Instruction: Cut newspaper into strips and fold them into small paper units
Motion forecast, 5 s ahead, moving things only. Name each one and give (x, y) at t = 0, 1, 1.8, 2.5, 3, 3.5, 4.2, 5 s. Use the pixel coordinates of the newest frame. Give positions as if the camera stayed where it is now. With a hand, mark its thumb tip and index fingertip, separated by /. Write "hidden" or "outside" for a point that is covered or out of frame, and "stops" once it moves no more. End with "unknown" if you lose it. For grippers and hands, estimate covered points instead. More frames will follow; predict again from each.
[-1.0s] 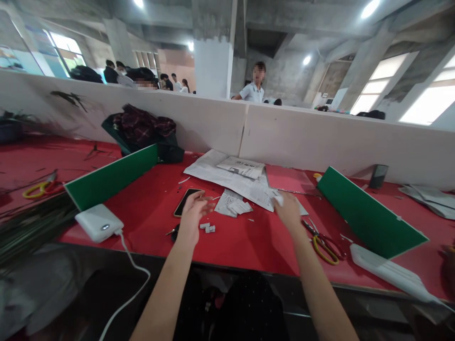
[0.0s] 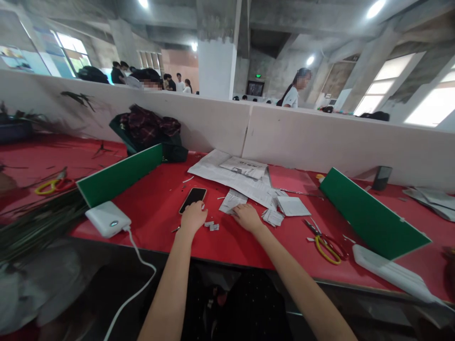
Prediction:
printed newspaper sheet: (232, 201) (242, 202) (247, 200) (258, 206) (262, 201) (257, 205) (265, 221) (255, 192)
small folded paper units: (212, 225) (233, 217) (221, 218) stops
left hand: (207, 209)/(206, 205) (240, 221)/(238, 219) (214, 215)/(215, 211) (215, 217)/(215, 212) (246, 209)/(243, 201) (246, 213)/(245, 209) (248, 222)/(250, 223) (244, 203)/(244, 196)
right hand: (232, 215)/(232, 211) (239, 213)/(236, 215) (252, 208)/(251, 206) (259, 205)/(267, 211) (263, 214)/(264, 220) (276, 217)/(271, 216) (321, 232)/(319, 234) unknown

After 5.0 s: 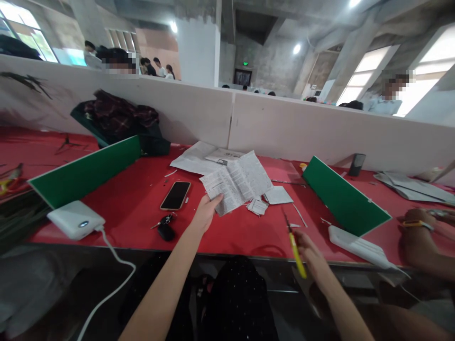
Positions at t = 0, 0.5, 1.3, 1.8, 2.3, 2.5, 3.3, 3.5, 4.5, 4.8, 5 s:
printed newspaper sheet: (237, 183) (239, 187) (249, 190) (250, 191) (250, 191) (250, 191) (251, 195) (250, 196) (249, 199) stops
left hand: (225, 194)/(226, 188) (226, 196)/(227, 191) (231, 199)/(233, 193) (232, 201)/(234, 194) (232, 201)/(234, 194) (232, 202)/(234, 195) (233, 204)/(235, 197) (233, 203)/(235, 197) (234, 206)/(237, 199) stops

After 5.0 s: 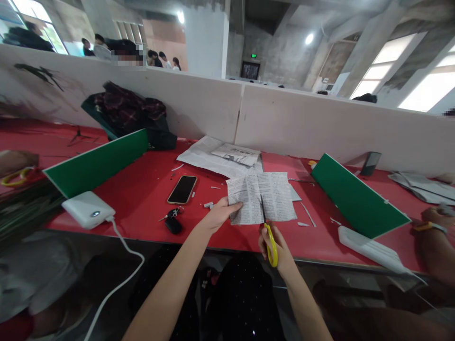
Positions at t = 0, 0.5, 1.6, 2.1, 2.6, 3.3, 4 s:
yellow and red handled scissors: (268, 233) (267, 230) (264, 236) (272, 241) (280, 246) (275, 238) (271, 230)
printed newspaper sheet: (260, 198) (260, 198) (248, 196) (246, 199) (245, 200) (252, 205) (253, 204)
left hand: (244, 203)/(247, 198) (245, 203)/(247, 198) (240, 200)/(242, 193) (238, 200)/(239, 194) (238, 203)/(241, 196) (248, 210)/(249, 205) (246, 214)/(249, 208)

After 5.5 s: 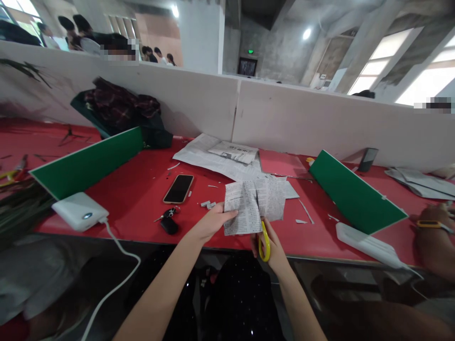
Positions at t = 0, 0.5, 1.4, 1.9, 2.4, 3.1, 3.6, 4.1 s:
yellow and red handled scissors: (263, 234) (263, 233) (267, 236) (267, 234) (267, 232) (269, 227) (283, 216) (310, 217)
printed newspaper sheet: (250, 204) (248, 206) (247, 210) (250, 212) (250, 212) (249, 218) (241, 209) (235, 195)
left hand: (240, 212)/(243, 204) (241, 213)/(244, 205) (243, 217)/(247, 208) (242, 218)/(246, 211) (242, 219)/(246, 212) (246, 224)/(250, 216) (239, 212)/(241, 202) (234, 198)/(236, 193)

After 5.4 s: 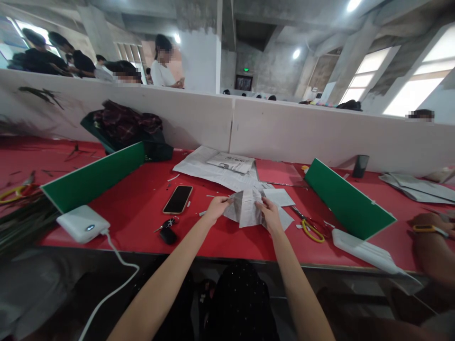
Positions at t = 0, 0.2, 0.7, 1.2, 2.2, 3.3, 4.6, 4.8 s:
left hand: (236, 199)/(236, 202) (231, 199)/(232, 202) (236, 200)/(237, 202) (236, 199)/(239, 203) (254, 222)/(248, 202) (247, 230)/(242, 194) (244, 212)/(243, 199) (232, 207)/(228, 195)
right hand: (257, 202)/(257, 197) (262, 200)/(262, 195) (256, 204)/(257, 198) (252, 203)/(252, 204) (248, 218)/(255, 223) (247, 211)/(243, 211) (262, 207)/(264, 213) (280, 210)/(277, 212)

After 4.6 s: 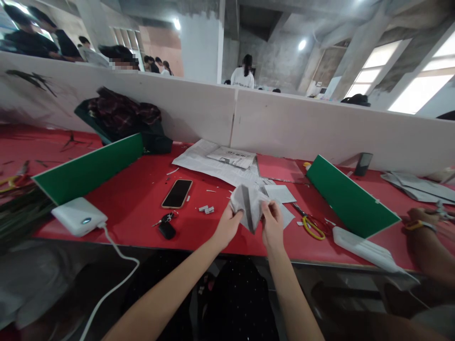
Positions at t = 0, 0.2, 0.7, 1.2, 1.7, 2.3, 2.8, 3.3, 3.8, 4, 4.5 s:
printed newspaper sheet: (249, 206) (251, 200) (247, 197) (252, 197) (243, 191) (252, 230) (237, 244) (236, 243) (242, 240) stops
left hand: (245, 208)/(244, 195) (233, 203)/(228, 190) (230, 198)/(223, 186) (241, 203)/(232, 190) (232, 197)/(226, 187) (244, 205)/(250, 210) (243, 219)/(242, 225) (240, 216)/(240, 222) (242, 212)/(242, 217) (238, 211)/(238, 217) (241, 230)/(244, 218)
right hand: (264, 203)/(266, 209) (282, 207)/(279, 208) (257, 205)/(256, 200) (256, 207)/(261, 200) (239, 229)/(236, 223) (252, 216)/(250, 219) (247, 226)/(246, 229) (244, 219)/(242, 226) (259, 224)/(261, 230) (268, 225)/(269, 230) (270, 226)/(269, 231)

